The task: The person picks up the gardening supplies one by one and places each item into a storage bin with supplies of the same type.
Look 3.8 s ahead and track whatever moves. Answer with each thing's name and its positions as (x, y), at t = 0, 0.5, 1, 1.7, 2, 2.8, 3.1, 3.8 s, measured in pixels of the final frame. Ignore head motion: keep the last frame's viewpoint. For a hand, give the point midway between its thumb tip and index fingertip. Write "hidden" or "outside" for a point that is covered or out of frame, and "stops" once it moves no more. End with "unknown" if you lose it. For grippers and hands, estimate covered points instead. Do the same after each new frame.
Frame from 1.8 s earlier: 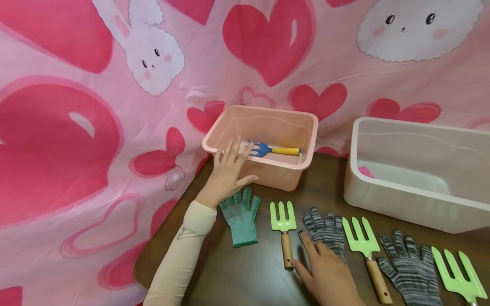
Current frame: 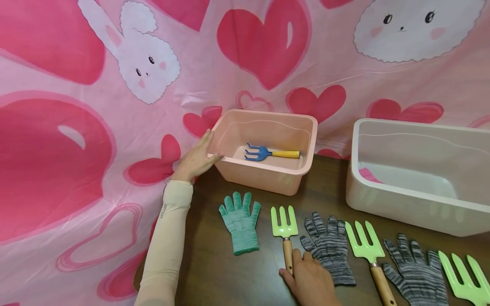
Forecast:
small green garden fork with wooden handle: (286, 238) (285, 239) (287, 236) (290, 230) (289, 224) (296, 211) (297, 203) (301, 188)
right hand: (288, 271) (292, 276) (302, 271) (315, 248) (318, 236) (329, 219) (333, 211) (334, 196)

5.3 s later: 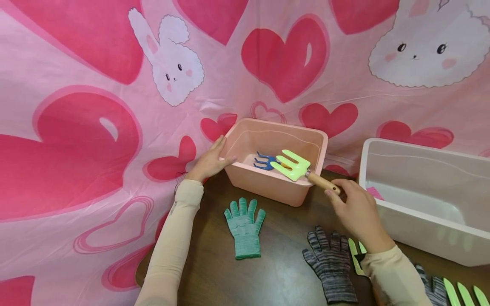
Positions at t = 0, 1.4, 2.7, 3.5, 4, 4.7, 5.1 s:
small green garden fork with wooden handle: (307, 173) (293, 157) (274, 144) (269, 138) stops
right hand: (331, 189) (320, 167) (297, 150) (291, 144) stops

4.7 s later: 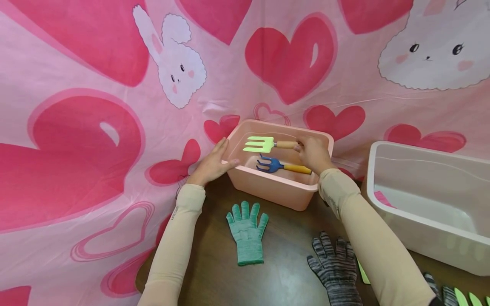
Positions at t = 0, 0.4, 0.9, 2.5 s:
small green garden fork with wooden handle: (274, 144) (274, 144) (277, 174) (277, 174)
right hand: (296, 146) (294, 144) (293, 140) (351, 213)

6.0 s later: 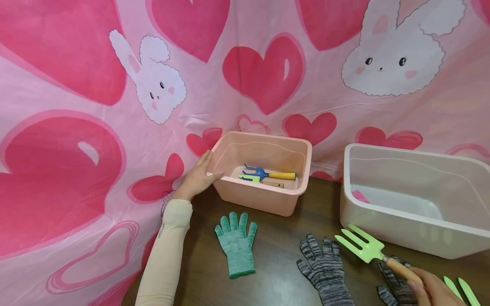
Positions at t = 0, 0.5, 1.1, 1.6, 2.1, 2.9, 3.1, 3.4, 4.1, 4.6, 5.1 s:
large green garden fork with wooden handle: (384, 258) (379, 245) (372, 236) (363, 230) (353, 224) (342, 212) (343, 211) (349, 210) (337, 201) (325, 195) (309, 186)
right hand: (415, 275) (409, 263) (402, 250) (391, 244) (381, 237) (367, 226) (368, 224) (374, 221) (357, 215) (342, 212) (329, 206)

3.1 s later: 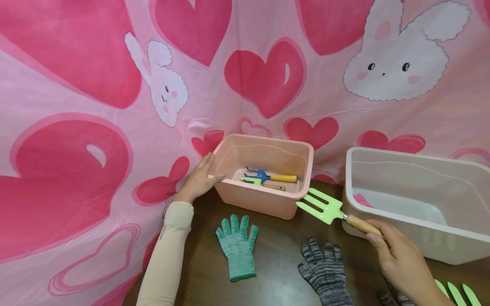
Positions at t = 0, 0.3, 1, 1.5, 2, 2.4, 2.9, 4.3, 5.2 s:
large green garden fork with wooden handle: (344, 217) (350, 215) (337, 206) (325, 200) (310, 191) (304, 187) (294, 184) (260, 163) (256, 164)
right hand: (369, 230) (376, 227) (358, 221) (343, 217) (330, 211) (321, 205) (311, 201) (276, 176) (269, 175)

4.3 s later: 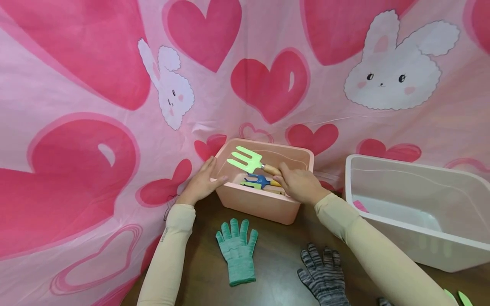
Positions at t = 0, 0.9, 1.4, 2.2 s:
large green garden fork with wooden handle: (262, 166) (258, 168) (254, 176) (265, 185)
right hand: (278, 179) (270, 178) (268, 182) (262, 179)

